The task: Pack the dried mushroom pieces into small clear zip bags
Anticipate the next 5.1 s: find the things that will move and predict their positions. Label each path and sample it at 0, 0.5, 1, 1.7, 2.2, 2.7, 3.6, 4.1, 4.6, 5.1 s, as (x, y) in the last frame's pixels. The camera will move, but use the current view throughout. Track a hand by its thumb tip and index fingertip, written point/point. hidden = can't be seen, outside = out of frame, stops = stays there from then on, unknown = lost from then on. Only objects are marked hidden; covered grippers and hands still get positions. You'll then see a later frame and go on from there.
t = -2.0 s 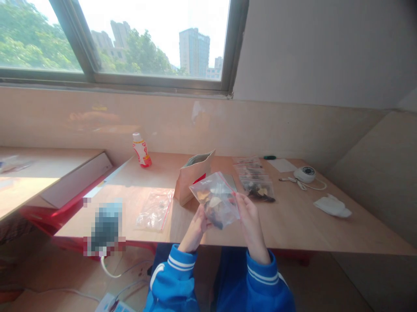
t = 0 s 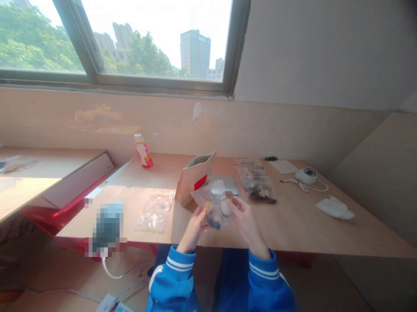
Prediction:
clear zip bag: (211, 204) (207, 206) (200, 208) (202, 204) (203, 202) stops
pale and brown dried mushroom pieces: (227, 204) (224, 160) (194, 156) (203, 162) (200, 163) (201, 160) hidden hidden hidden hidden
left hand: (208, 209)/(209, 203) (200, 209)/(203, 205) (198, 210)/(196, 207) (199, 214)/(199, 204) (204, 216)/(200, 203) (203, 215)/(199, 202) (202, 211)/(198, 198) (206, 211)/(201, 197) (203, 210)/(199, 199) (202, 210)/(200, 199)
right hand: (227, 201)/(225, 198) (224, 160)/(222, 156) (197, 158)/(193, 156) (205, 164)/(200, 157) (204, 164)/(200, 161) (204, 160)/(203, 158) (211, 198)/(208, 197) (203, 209)/(199, 198) (205, 204)/(205, 203) (205, 204)/(202, 202)

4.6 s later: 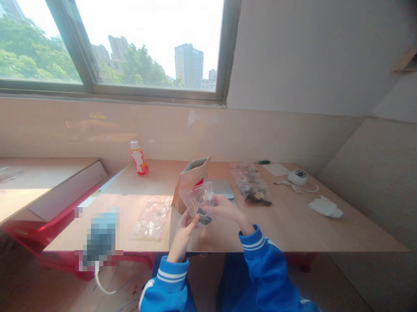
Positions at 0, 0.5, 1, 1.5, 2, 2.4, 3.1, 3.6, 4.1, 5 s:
dark and tan dried mushroom pieces: hidden hidden (207, 200) (204, 189) (208, 178) (198, 155) (190, 163) (193, 167) hidden hidden
right hand: (202, 208)/(202, 207) (202, 208)/(199, 207) (201, 204)/(201, 205) (204, 195)/(202, 194) (209, 183)/(207, 181) (200, 159)/(197, 156) (198, 169)/(191, 164) (199, 165)/(194, 166) (200, 167)/(193, 166) (211, 201)/(204, 201)

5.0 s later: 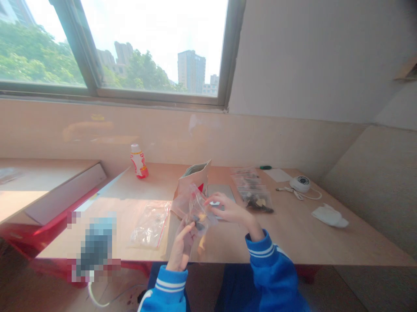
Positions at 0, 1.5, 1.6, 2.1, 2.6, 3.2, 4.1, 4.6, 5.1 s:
dark and tan dried mushroom pieces: hidden hidden hidden (199, 220) (210, 212) (207, 161) (204, 164) (198, 160) (191, 169)
left hand: (195, 222)/(194, 209) (189, 223)/(188, 209) (191, 224)/(191, 208) (197, 224)/(192, 211) (188, 220)/(186, 210) (184, 220)/(182, 214) stops
right hand: (211, 208)/(205, 207) (209, 192)/(204, 193) (205, 199)/(202, 201) (199, 220)/(195, 217) (207, 209)/(204, 206) (209, 162)/(205, 160) (209, 165)/(195, 164) (198, 162)/(192, 154) (197, 169)/(196, 174)

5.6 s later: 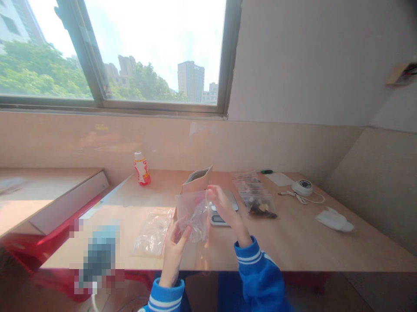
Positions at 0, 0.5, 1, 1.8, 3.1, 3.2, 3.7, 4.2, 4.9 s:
clear zip bag: (193, 216) (208, 216) (209, 214) hidden (158, 226) stops
clear zip bag: (259, 200) (259, 200) (259, 200) (259, 199) (217, 243) (213, 238) (204, 233) (221, 223) (205, 217)
left hand: (190, 227)/(188, 216) (198, 232)/(197, 222) (195, 234)/(194, 222) unknown
right hand: (210, 190)/(206, 190) (218, 197)/(215, 204) (219, 196)/(215, 200) (257, 208)/(252, 200) (232, 243)/(217, 242) (224, 236)/(216, 236) (210, 238)/(212, 243) (238, 213)/(239, 217) (225, 214)/(223, 213)

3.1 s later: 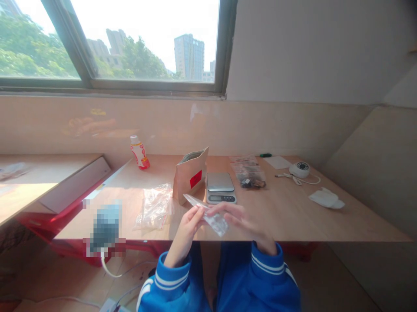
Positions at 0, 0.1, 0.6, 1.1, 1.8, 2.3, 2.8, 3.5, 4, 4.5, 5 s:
clear zip bag: (208, 217) (206, 212) (198, 209) (215, 200) (200, 195) (192, 197) stops
left hand: (206, 208)/(212, 210) (207, 207)/(212, 213) (204, 205)/(202, 219) (196, 206)/(206, 218) (195, 205)/(194, 195) (194, 206)/(190, 194) (192, 206)/(188, 194) (186, 207)/(185, 197) (183, 207)/(186, 196) (196, 209)/(189, 195) (197, 210)/(191, 195)
right hand: (222, 216)/(209, 216) (216, 211)/(210, 211) (203, 214)/(206, 217) (232, 192)/(233, 195) (219, 192)/(217, 192) (197, 203)/(195, 199) (197, 201)/(199, 199) (203, 152)/(205, 148) (203, 164)/(195, 162) (199, 203)/(200, 202) (198, 202)/(196, 199)

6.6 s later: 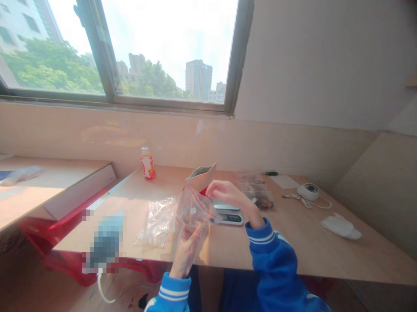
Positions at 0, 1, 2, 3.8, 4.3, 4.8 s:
small dried mushroom piece: hidden hidden (211, 212) (205, 245) (212, 231) hidden
left hand: (200, 227)/(197, 219) (198, 223)/(195, 214) (198, 224)/(195, 218) (184, 225)/(182, 221) (177, 224)/(177, 221) (182, 224)/(179, 221)
right hand: (214, 193)/(208, 196) (203, 223)/(198, 219) (212, 209)/(208, 210) unknown

